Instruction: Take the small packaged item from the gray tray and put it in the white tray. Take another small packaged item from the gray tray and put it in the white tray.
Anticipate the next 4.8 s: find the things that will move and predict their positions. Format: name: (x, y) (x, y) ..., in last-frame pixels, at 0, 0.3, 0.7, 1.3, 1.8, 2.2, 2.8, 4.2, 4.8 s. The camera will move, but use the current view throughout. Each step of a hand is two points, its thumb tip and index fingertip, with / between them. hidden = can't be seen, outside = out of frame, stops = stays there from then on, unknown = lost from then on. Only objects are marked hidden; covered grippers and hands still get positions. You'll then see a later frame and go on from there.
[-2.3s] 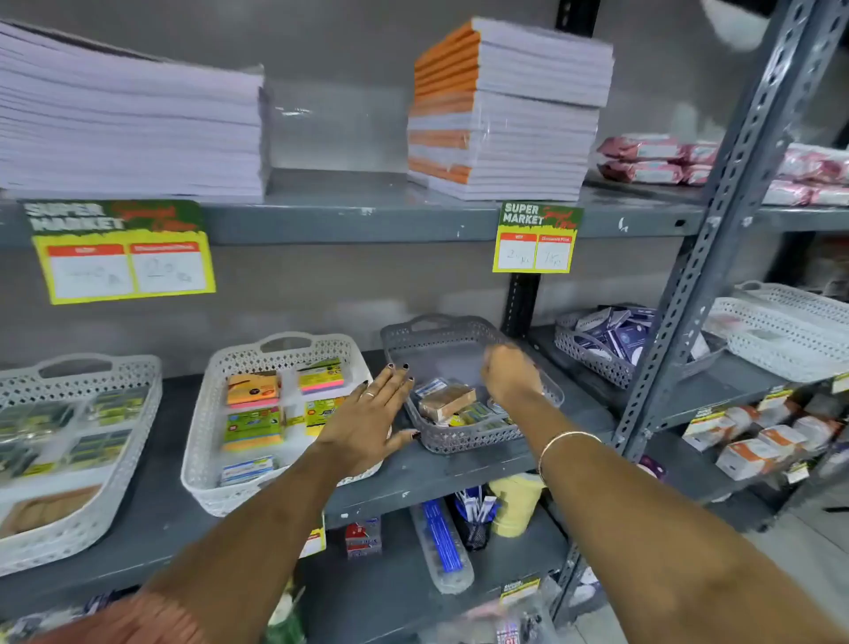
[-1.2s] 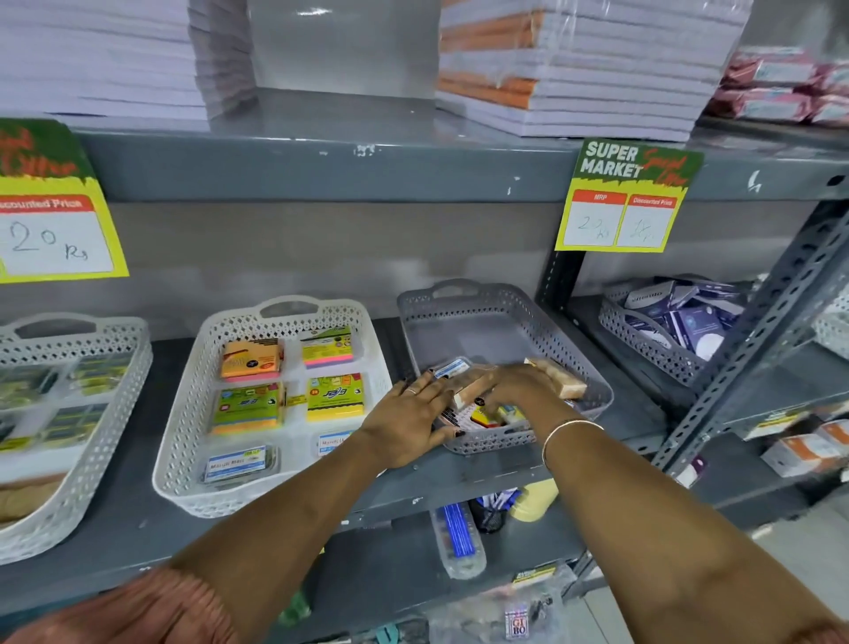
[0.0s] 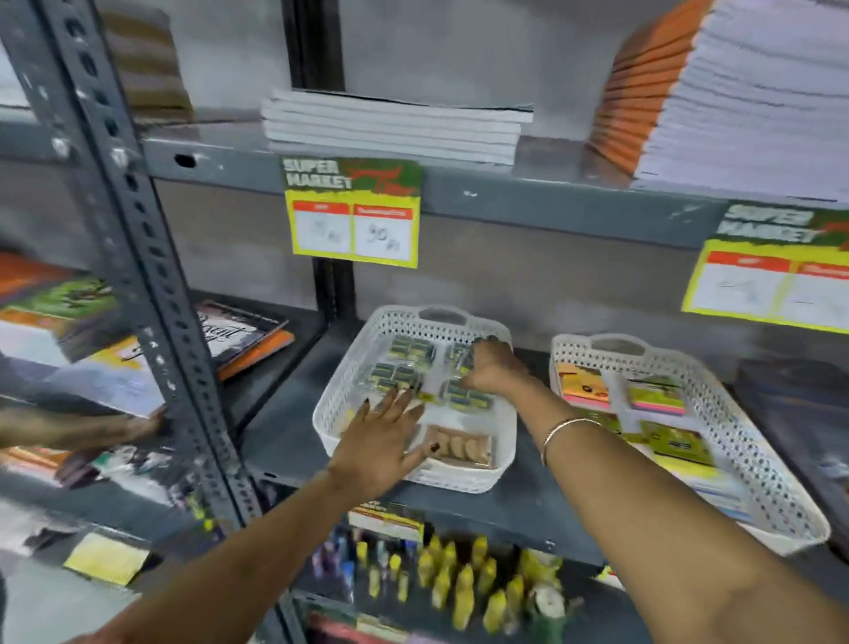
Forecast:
clear pack of green-blue clips: (462, 360) (451, 386) (451, 391) (474, 394) stops
brown pack of wooden pieces: outside outside outside outside outside (847, 505) (848, 441) (451, 433) (456, 434)
left hand: (438, 445)/(422, 399) (430, 441)/(418, 402) (430, 438)/(421, 402) (517, 453)/(495, 384) outside/(817, 481) outside/(836, 498) (837, 534)/(804, 462) (445, 456)/(423, 402) (631, 482)/(587, 397)
right hand: (455, 385)/(472, 360) (454, 403)/(459, 370) (458, 408)/(459, 381) (528, 356)/(531, 336) (832, 452)/(818, 440) outside/(832, 476) (840, 455)/(841, 438) (455, 447)/(459, 423) (680, 415)/(682, 392)

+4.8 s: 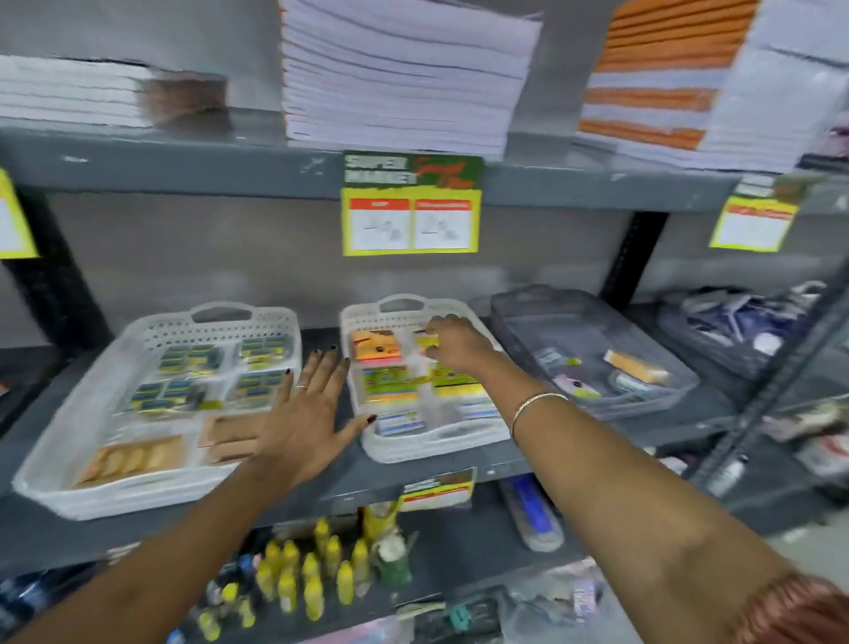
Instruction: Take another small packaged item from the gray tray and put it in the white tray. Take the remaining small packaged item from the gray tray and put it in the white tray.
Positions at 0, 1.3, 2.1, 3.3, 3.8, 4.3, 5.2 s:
sticky note pack with white label: (576, 386) (574, 365) (448, 376) (457, 373) stops
clear pin box with blue label: (550, 359) (550, 359) (550, 359) (550, 359) (540, 360) (548, 333) (399, 411)
left hand: (381, 416)/(352, 355) (557, 403)/(531, 356) (385, 464)/(337, 422) (533, 387)/(512, 346) (565, 418)/(559, 372) (550, 387)/(522, 344) (386, 490)/(343, 428)
right hand: (435, 348)/(438, 330) (562, 373)/(571, 344) (455, 396)/(436, 355) (555, 333)/(540, 322) (551, 366)/(534, 346) (550, 347)/(552, 320) (405, 423)/(403, 400)

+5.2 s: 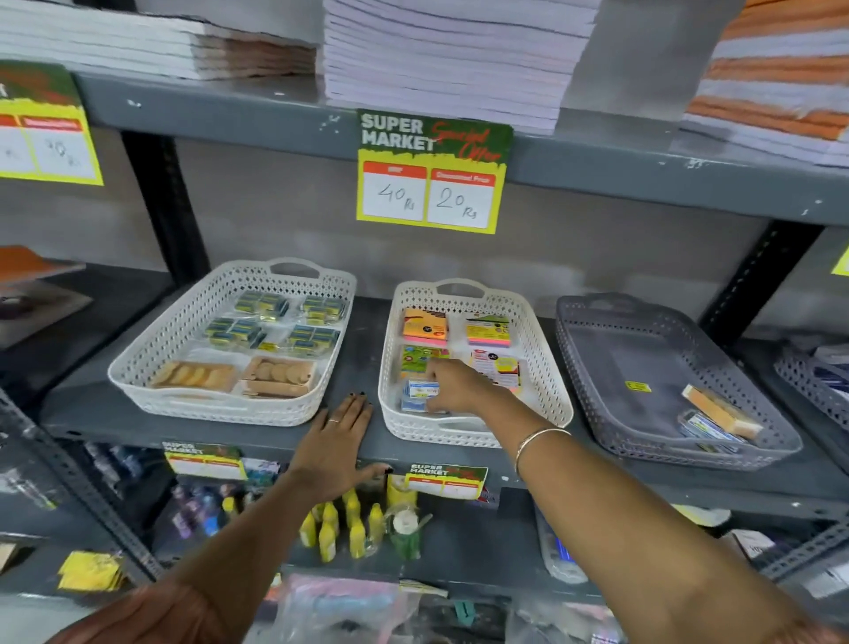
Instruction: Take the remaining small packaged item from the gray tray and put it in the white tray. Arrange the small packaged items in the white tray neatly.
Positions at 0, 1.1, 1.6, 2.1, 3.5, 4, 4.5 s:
clear pin box with blue label: (710, 429) hidden hidden (679, 427) (497, 398) (497, 398) (507, 401)
left hand: (390, 463)/(369, 395) (589, 416)/(563, 344) (650, 440)/(633, 387) (634, 432)/(623, 392) (401, 467)/(369, 406) (404, 466)/(370, 402) (466, 383)/(424, 321)
right hand: (427, 405)/(432, 383) (624, 375)/(631, 354) (714, 411)/(697, 389) (692, 422)/(686, 402) (507, 410)/(492, 384) (504, 416)/(479, 379) (560, 352)/(565, 341)

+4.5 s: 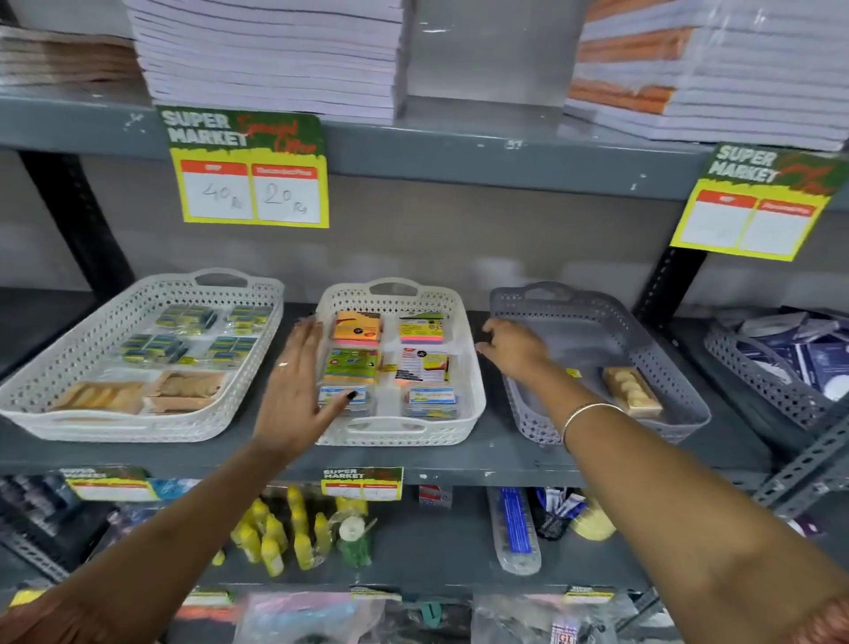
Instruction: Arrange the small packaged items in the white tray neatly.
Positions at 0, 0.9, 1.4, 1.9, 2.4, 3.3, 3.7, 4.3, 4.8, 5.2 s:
tan pack of wooden pieces: (631, 390) (619, 389) (562, 335) (345, 304) (105, 362) (101, 386) (110, 385) (96, 387) stops
left hand: (357, 382)/(323, 322) (529, 431)/(530, 379) (513, 414)/(508, 359) (178, 395)/(179, 341) (5, 450)/(21, 380) (5, 357)/outside (98, 407)/(126, 363) (136, 354)/(147, 315) (156, 373)/(180, 331) (193, 328)/(199, 291)
right hand: (478, 344)/(487, 332) (619, 380)/(633, 368) (565, 340)/(581, 325) (323, 307)/(342, 289) (89, 383)/(109, 352) (132, 372)/(153, 342) (179, 410)/(191, 370) (212, 350)/(226, 317) (228, 375)/(237, 335) (262, 294)/(275, 282)

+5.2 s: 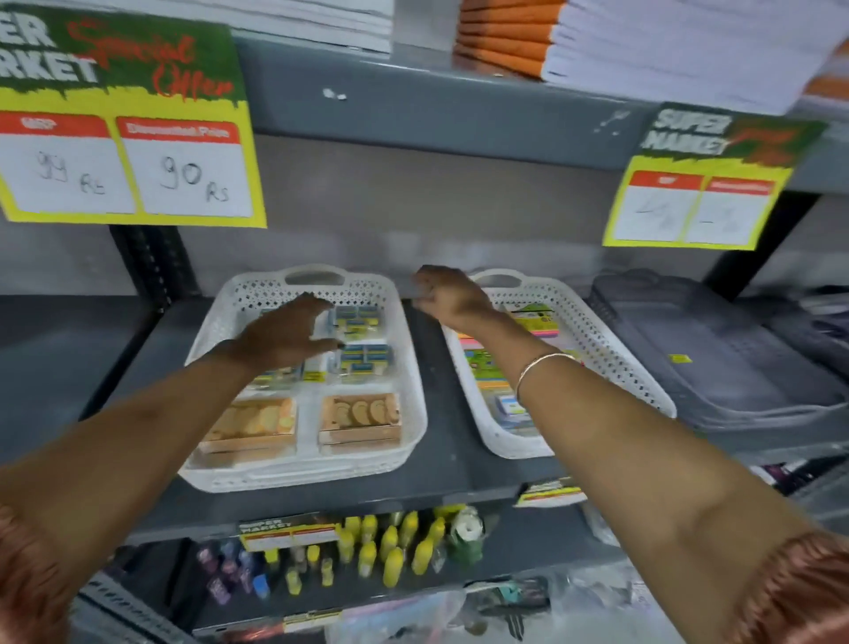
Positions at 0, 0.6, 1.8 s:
clear pin box with blue label: (512, 408) (524, 403) (488, 414)
clear pin box with blue label: (601, 400) (592, 398) (577, 405)
left hand: (340, 342)/(331, 298) (533, 422)/(516, 378) (498, 395)/(488, 354)
right hand: (415, 300)/(418, 284) (609, 420)/(574, 381) (568, 388)/(538, 344)

